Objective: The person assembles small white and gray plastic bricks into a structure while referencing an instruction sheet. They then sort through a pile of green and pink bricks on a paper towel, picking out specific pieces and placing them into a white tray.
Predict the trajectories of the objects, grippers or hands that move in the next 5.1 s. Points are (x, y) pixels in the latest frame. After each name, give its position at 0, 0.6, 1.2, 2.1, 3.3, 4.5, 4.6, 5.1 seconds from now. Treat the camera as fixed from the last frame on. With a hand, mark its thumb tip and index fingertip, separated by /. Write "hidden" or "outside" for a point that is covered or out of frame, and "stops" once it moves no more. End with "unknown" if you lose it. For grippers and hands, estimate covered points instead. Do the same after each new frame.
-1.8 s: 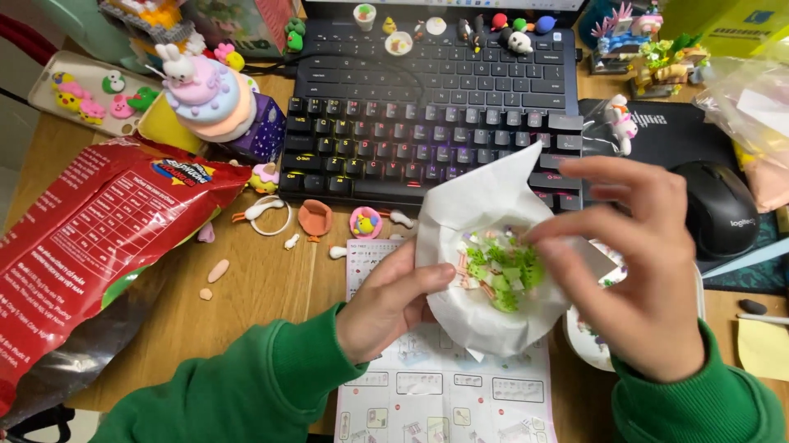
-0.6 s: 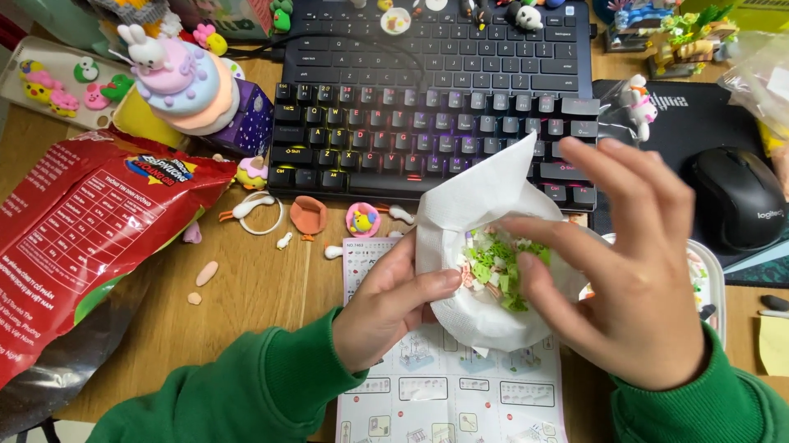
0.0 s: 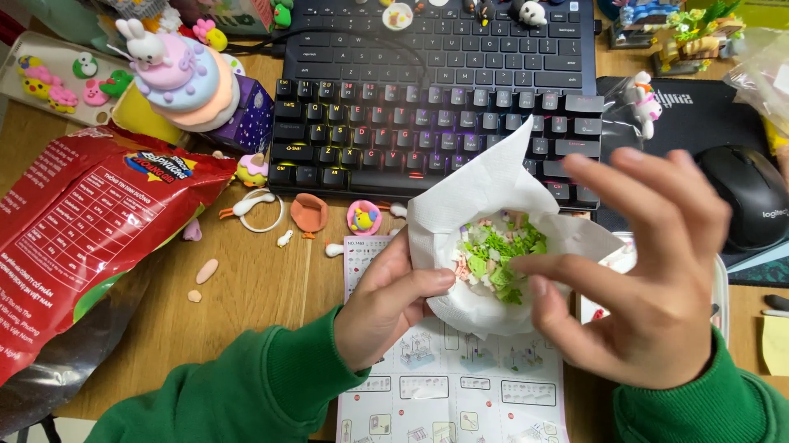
white paper towel bowl of green and pink bricks: (496, 253) (484, 249) (479, 248) (482, 254) (479, 258) stops
left hand: (448, 276)/(456, 225) (451, 282)/(452, 212) (465, 311)/(474, 238) (469, 321)/(481, 235) (472, 328)/(466, 223) (469, 322)/(474, 235) (470, 322)/(473, 241) (468, 318)/(483, 262)
right hand: (539, 275)/(520, 267) (556, 256)/(531, 238) (518, 289)/(489, 268) (514, 296)/(481, 259) (488, 296)/(491, 277) (492, 288)/(503, 267) (492, 285)/(504, 270) (541, 259)/(550, 263)

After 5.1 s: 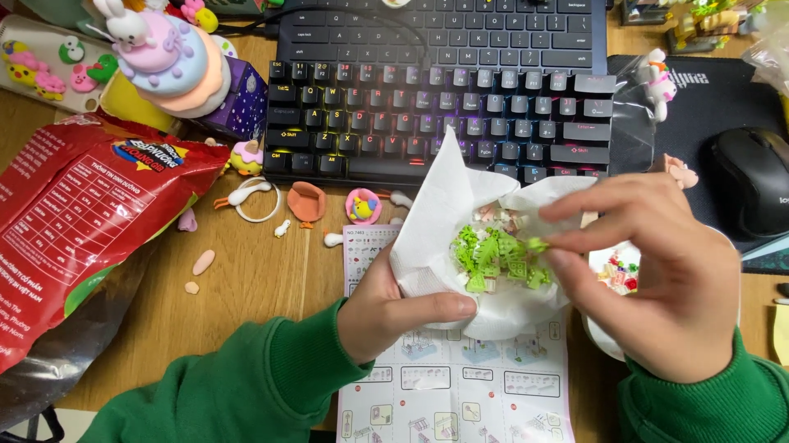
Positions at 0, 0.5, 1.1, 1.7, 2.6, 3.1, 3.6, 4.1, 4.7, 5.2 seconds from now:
small green leaf brick: (536, 246) (557, 236) (551, 289) hidden hidden hidden hidden hidden hidden hidden
right hand: (550, 247)/(560, 251) (572, 243)/(569, 189) (548, 294)/(530, 278) (534, 247)/(520, 230) (539, 244)/(527, 228) (520, 268)/(513, 248) (535, 269)/(529, 251) (514, 256)/(519, 236) (538, 258)/(514, 260) (558, 253)/(498, 233)

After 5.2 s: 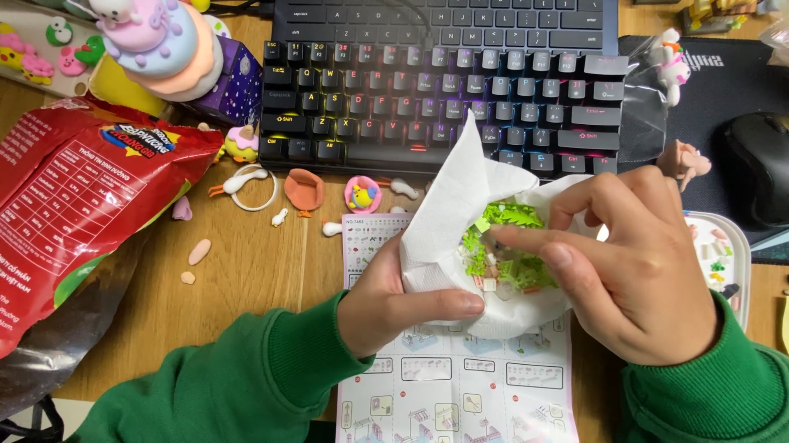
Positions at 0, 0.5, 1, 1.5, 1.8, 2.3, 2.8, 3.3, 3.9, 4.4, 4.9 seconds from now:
left hand: (479, 306)/(501, 230) (478, 306)/(496, 233) (478, 309)/(495, 239) (477, 307)/(497, 240) (478, 304)/(494, 241) (480, 304)/(498, 239) (478, 305)/(494, 239) (479, 308)/(498, 234) (479, 304)/(494, 233) (482, 312)/(489, 256) (477, 314)/(481, 243)
right hand: (565, 244)/(502, 222) (569, 255)/(508, 243) (554, 273)/(504, 254) (547, 265)/(503, 242) (537, 280)/(489, 256) (557, 256)/(508, 235) (582, 268)/(518, 265) (526, 281)/(500, 274) (542, 270)/(491, 255) (491, 278)/(502, 264) (473, 280)/(507, 267)

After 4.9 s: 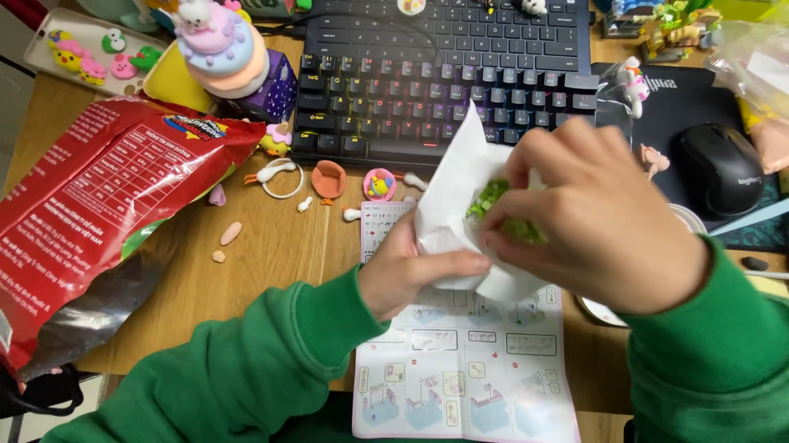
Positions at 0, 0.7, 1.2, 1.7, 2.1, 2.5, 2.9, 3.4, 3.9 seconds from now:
white paper towel bowl of green and pink bricks: (503, 214) (404, 129) (406, 129) (460, 190) (470, 208) stops
left hand: (485, 264)/(487, 212) (389, 186)/(376, 134) (389, 185)/(379, 133) (433, 240)/(451, 188) (444, 258)/(467, 204) stops
right hand: (482, 237)/(508, 227) (444, 281)/(455, 270) (436, 282)/(442, 268) (543, 213)/(529, 198) (511, 223)/(472, 226) (509, 234)/(473, 232) (515, 240)/(490, 237) (501, 245)/(481, 238) (506, 239)/(494, 232)

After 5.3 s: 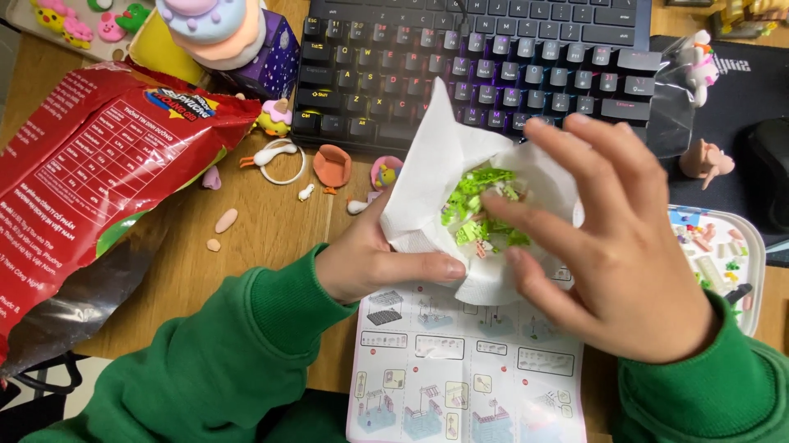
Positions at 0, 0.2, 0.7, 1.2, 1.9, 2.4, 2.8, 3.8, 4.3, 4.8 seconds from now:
left hand: (461, 270)/(484, 200) (462, 276)/(484, 204) (464, 271)/(484, 183) (465, 281)/(483, 190) (464, 281)/(482, 195) (467, 289)/(489, 219) (467, 287)/(489, 216) (462, 288)/(486, 217) (460, 289)/(480, 208) (459, 288)/(474, 193)
right hand: (509, 252)/(489, 203) (508, 266)/(485, 231) (506, 253)/(490, 224) (498, 248)/(489, 200) (485, 273)/(472, 234) (512, 235)/(502, 223) (508, 259)/(499, 249) (543, 246)/(500, 235) (559, 234)/(512, 205) (539, 252)/(491, 241)

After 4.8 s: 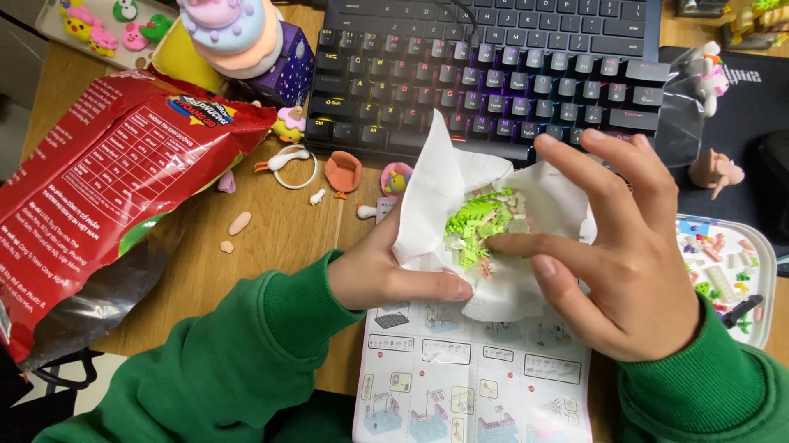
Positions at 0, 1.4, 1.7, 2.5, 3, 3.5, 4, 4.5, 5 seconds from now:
left hand: (466, 292)/(482, 199) (465, 288)/(480, 202) (467, 290)/(487, 206) (465, 288)/(484, 204) (467, 288)/(491, 211) (466, 291)/(484, 202) (465, 292)/(474, 195) (467, 290)/(475, 190) (467, 290)/(474, 184)
right hand: (545, 258)/(497, 247) (571, 244)/(521, 226) (566, 252)/(501, 219) (535, 266)/(501, 219) (548, 263)/(507, 221) (529, 280)/(496, 230) (545, 252)/(522, 218) (527, 272)/(511, 237) (498, 274)/(483, 233)

